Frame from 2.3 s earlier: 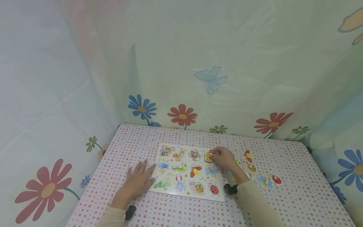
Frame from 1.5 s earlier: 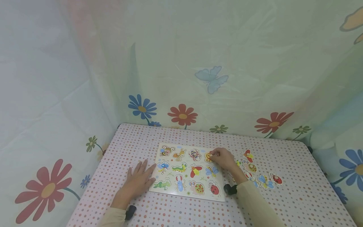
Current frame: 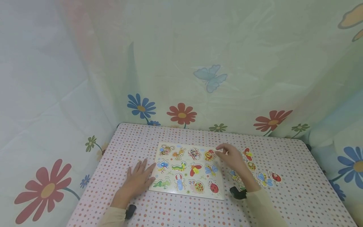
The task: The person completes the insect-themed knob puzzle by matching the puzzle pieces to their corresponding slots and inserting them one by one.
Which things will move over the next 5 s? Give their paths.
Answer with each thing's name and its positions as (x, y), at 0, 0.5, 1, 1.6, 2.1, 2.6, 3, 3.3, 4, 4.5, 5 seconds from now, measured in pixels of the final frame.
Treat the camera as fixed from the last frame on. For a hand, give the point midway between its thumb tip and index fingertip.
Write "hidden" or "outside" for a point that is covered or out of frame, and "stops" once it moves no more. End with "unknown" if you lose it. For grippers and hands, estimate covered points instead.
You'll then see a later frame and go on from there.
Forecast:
blue dragonfly puzzle piece: (233, 175) (233, 175) (233, 175) (235, 174) (235, 174) (234, 173) (230, 172) (223, 171) (201, 168) (188, 164) (174, 162)
right hand: (224, 151) (233, 156) (244, 164) (243, 172) (243, 174) (242, 174) (237, 173) (231, 171) (211, 168) (196, 165) (181, 162)

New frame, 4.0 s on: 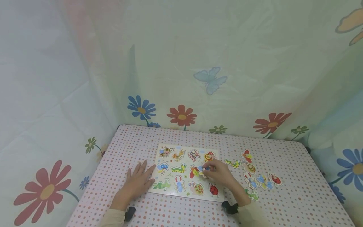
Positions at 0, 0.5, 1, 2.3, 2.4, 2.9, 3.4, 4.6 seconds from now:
blue dragonfly puzzle piece: (201, 170) (188, 166) (174, 164) (161, 167) stops
right hand: (211, 170) (196, 167) (181, 164) (169, 168) (169, 169) (169, 169) (170, 166) (204, 161)

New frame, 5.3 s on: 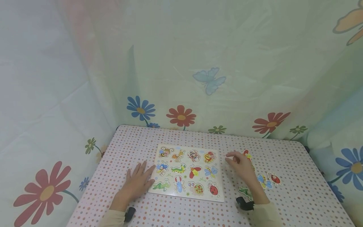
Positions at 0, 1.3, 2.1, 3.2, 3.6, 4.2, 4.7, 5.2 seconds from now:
green caterpillar puzzle piece: hidden (231, 163) (230, 162) (203, 162) (191, 164) (179, 165) (176, 168) (176, 169)
right hand: (234, 157) (241, 163) (239, 162) (212, 162) (200, 164) (187, 165) (184, 167) (184, 169)

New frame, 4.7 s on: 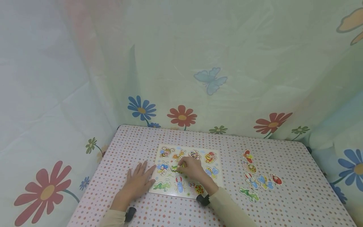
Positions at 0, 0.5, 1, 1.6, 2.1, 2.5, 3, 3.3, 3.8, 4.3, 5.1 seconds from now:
right hand: (185, 167) (185, 169) (186, 170) (190, 163) (200, 160) (212, 158) (233, 153) (245, 149) (256, 150) (256, 154) (256, 156)

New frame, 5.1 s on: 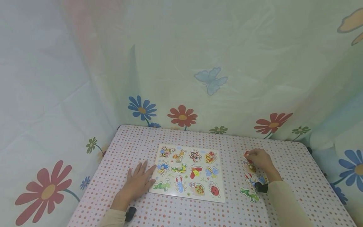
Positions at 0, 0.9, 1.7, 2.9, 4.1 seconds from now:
red-winged firefly puzzle piece: (248, 156) (246, 157) (237, 158) (204, 167) (195, 172)
right hand: (256, 156) (255, 155) (244, 155) (210, 164) (202, 170)

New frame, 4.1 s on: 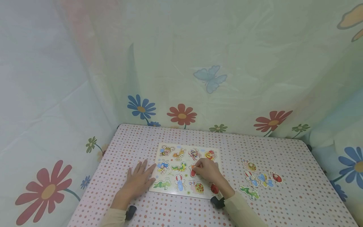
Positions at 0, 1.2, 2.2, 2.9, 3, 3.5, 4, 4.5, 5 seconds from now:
right hand: (202, 168) (202, 168) (238, 159) (269, 169) (271, 170) (276, 180) (276, 181) (277, 181) (277, 178)

